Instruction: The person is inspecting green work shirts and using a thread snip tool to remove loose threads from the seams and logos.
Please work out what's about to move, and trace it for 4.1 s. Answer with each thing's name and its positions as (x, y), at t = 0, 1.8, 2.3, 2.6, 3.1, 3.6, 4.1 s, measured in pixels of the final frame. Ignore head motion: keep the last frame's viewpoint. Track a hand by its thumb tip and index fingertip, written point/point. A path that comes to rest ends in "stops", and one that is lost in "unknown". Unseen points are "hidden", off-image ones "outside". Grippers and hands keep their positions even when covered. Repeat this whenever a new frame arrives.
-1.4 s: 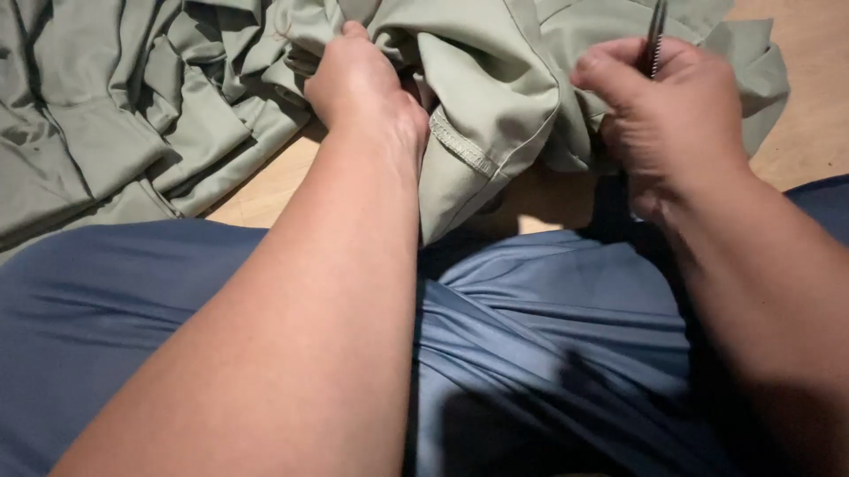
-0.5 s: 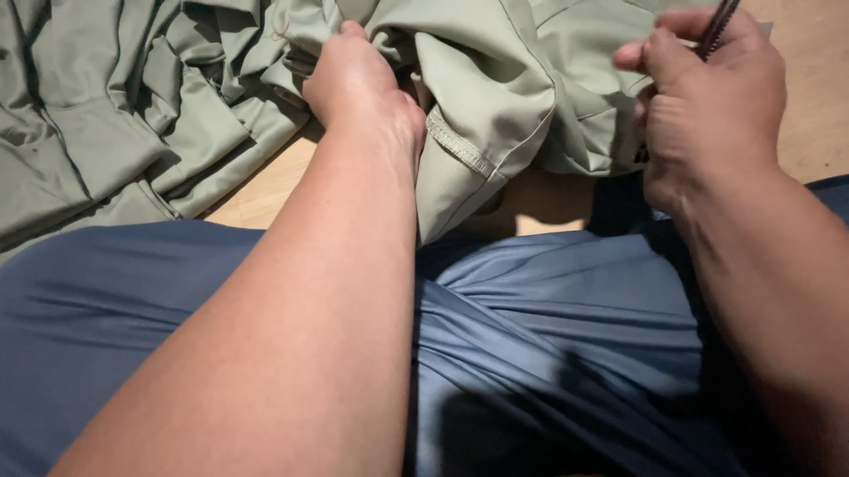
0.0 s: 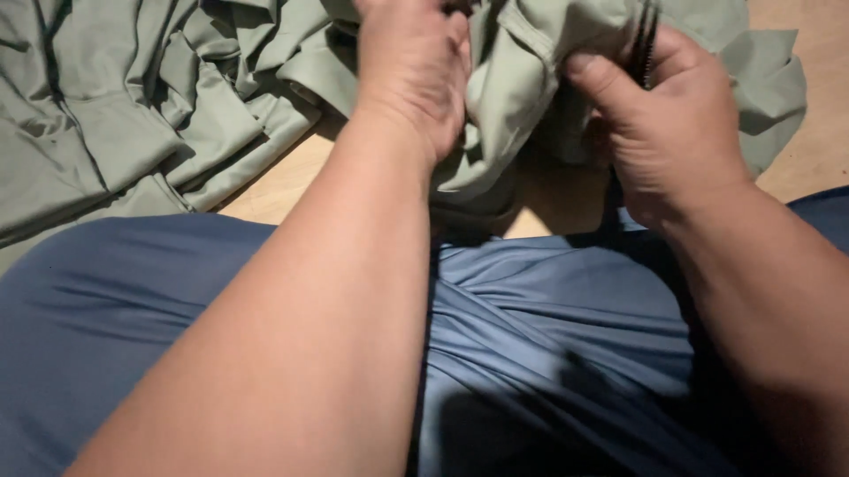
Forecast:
black thread snips: (645, 56) (621, 102) (722, 65) (651, 89) (620, 105) (691, 49) (589, 104)
green work shirt: (544, 73) (559, 88) (559, 86) (556, 89) (562, 89) (547, 94) (538, 94)
left hand: outside (357, 174)/(411, 114) (320, 126)/(400, 93) (307, 85)/(396, 78) (336, 18)/(411, 59) outside/(414, 30) outside/(442, 17)
right hand: (577, 53)/(605, 58) (557, 110)/(593, 120) (648, 74)/(706, 65) (585, 113)/(609, 102) (574, 131)/(599, 104) (617, 86)/(637, 58) (526, 132)/(563, 115)

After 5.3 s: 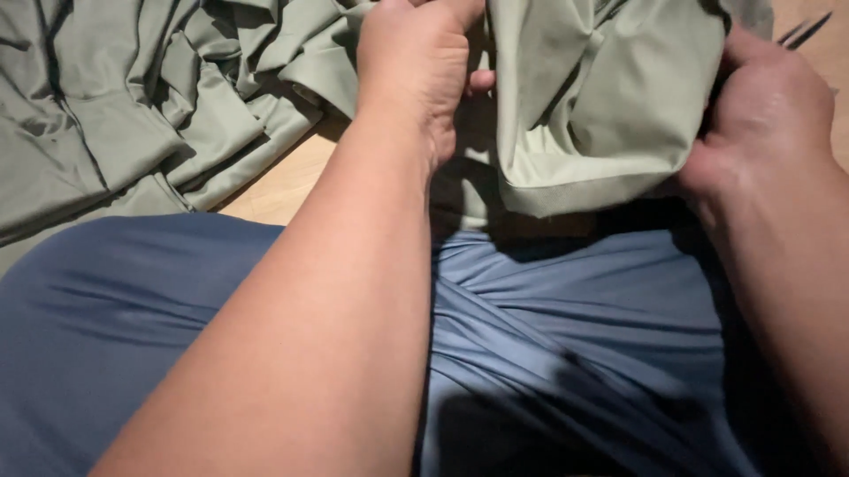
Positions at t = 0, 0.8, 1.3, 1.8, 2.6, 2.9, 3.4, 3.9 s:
black thread snips: (793, 40) (723, 37) (727, 51) (725, 51) (732, 57) (758, 56) (764, 48) (727, 48)
green work shirt: (584, 99) (575, 126) (571, 122) (583, 126) (601, 119) (578, 115) (571, 115) (597, 132)
left hand: outside (518, 43)/(483, 14) (474, 7)/(422, 42) unknown
right hand: (690, 27)/(704, 31) (633, 25)/outside (669, 60)/(692, 73) (665, 71)/(674, 62) (667, 80)/(679, 61) (689, 74)/(707, 64) (710, 54)/(733, 23) outside

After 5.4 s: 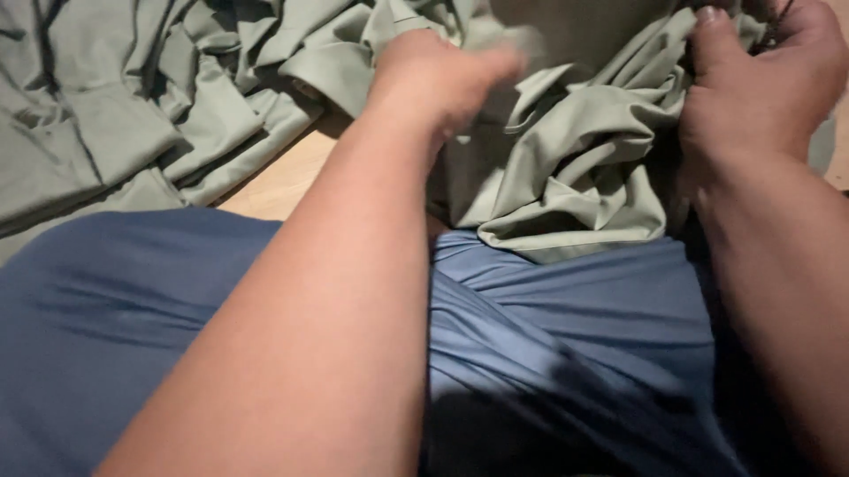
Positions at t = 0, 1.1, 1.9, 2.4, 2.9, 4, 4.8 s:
black thread snips: (771, 34) (671, 57) (672, 68) (697, 55) (724, 28) (595, 59) (595, 53)
green work shirt: (584, 126) (577, 136) (581, 146) (584, 152) (586, 120) (580, 114) (573, 112)
left hand: (518, 50)/(462, 74) (551, 47)/(560, 39) (567, 53)/(554, 19) (623, 80)/(569, 70) (591, 9)/(551, 43) (549, 40)/(564, 37) (570, 39)/(579, 33)
right hand: (714, 8)/(741, 1) (598, 47)/(609, 42) (615, 24)/(634, 71) (651, 20)/(662, 79) (665, 1)/(671, 42) (610, 69)/(588, 55) (603, 67)/(596, 51)

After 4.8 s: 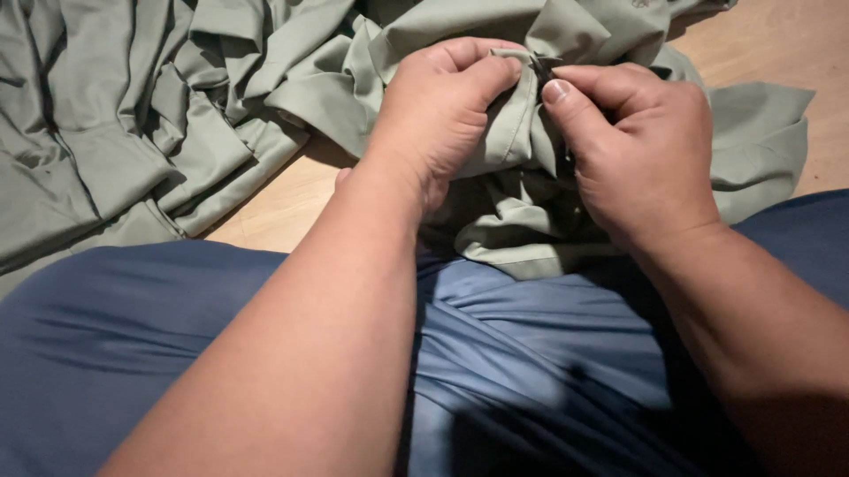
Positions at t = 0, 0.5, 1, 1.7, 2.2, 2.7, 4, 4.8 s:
black thread snips: (547, 77) (583, 62) (602, 66) (575, 143) (565, 130) (573, 110) (622, 132) (768, 63)
green work shirt: (531, 133) (542, 121) (536, 86) (555, 78) (546, 85) (551, 81) (535, 110) (546, 102)
left hand: (520, 66)/(530, 59) (506, 57)/(520, 53) (498, 49)/(509, 46) (519, 97)/(511, 81) (519, 94)/(501, 69) (538, 99)/(521, 70) (343, 55)/(348, 58) (444, 69)/(333, 156)
right hand: (555, 89)/(549, 74) (585, 64)/(582, 64) (586, 86)/(576, 49) (585, 168)/(581, 120) (589, 151)/(575, 129) (596, 128)/(589, 110) (596, 138)/(584, 113) (671, 82)/(705, 69)

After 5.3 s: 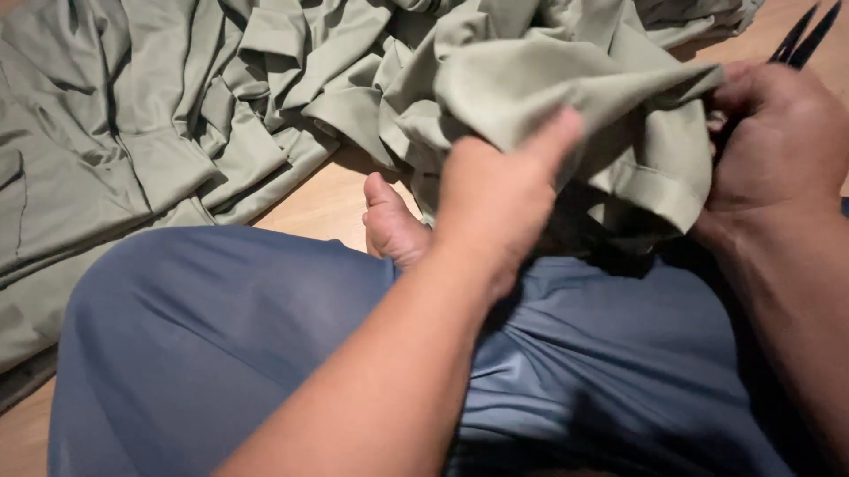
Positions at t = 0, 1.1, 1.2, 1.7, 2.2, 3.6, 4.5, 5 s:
black thread snips: (791, 56) (632, 140) (639, 127) (669, 94) (661, 96) (688, 86) (631, 132) (668, 98)
green work shirt: (584, 113) (552, 130) (552, 130) (582, 128) (571, 122) (573, 114) (562, 118) (560, 122)
left hand: (570, 122)/(544, 138) (437, 65)/(416, 103) (438, 80)/(396, 124) (559, 64)/(527, 115) (558, 87)/(572, 121) (560, 152)/(561, 120) (536, 133)/(543, 101) (466, 108)/(466, 74)
right hand: (716, 95)/(731, 91) (574, 155)/(588, 159) (583, 142)/(603, 154) (621, 101)/(624, 113) (615, 98)/(612, 116) (641, 93)/(641, 116) (581, 131)/(585, 135) (616, 100)/(627, 112)

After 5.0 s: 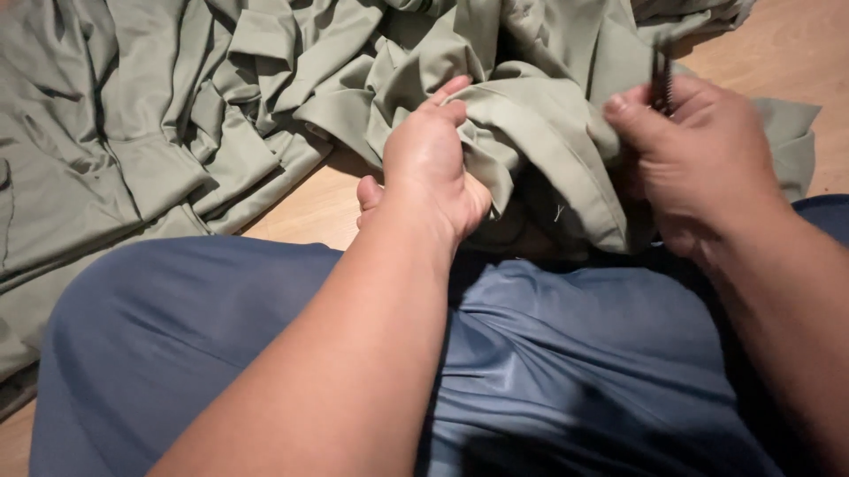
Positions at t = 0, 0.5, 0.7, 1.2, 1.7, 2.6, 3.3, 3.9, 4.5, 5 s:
black thread snips: (661, 95) (621, 122) (651, 100) (674, 85) (679, 82) (627, 111) (609, 129) (716, 67) (712, 75) (711, 90)
green work shirt: (550, 122) (544, 117) (556, 119) (566, 99) (561, 92) (537, 119) (537, 113) (555, 101) (553, 104) (554, 114)
left hand: (455, 110)/(454, 74) (436, 98)/(437, 62) (496, 73)/(457, 47) (599, 152)/(579, 158) (585, 95)/(561, 154) (411, 85)/(416, 88) (410, 100)/(408, 96) (456, 70)/(426, 114) (403, 75)/(409, 105) (386, 192)/(384, 194)
right hand: (608, 97)/(619, 111) (560, 136)/(586, 130) (590, 110)/(611, 113) (620, 87)/(639, 96) (624, 84)/(638, 93) (580, 122)/(587, 134) (561, 146)/(575, 145) (654, 64)/(644, 61) (644, 69)/(642, 73) (651, 99)/(657, 92)

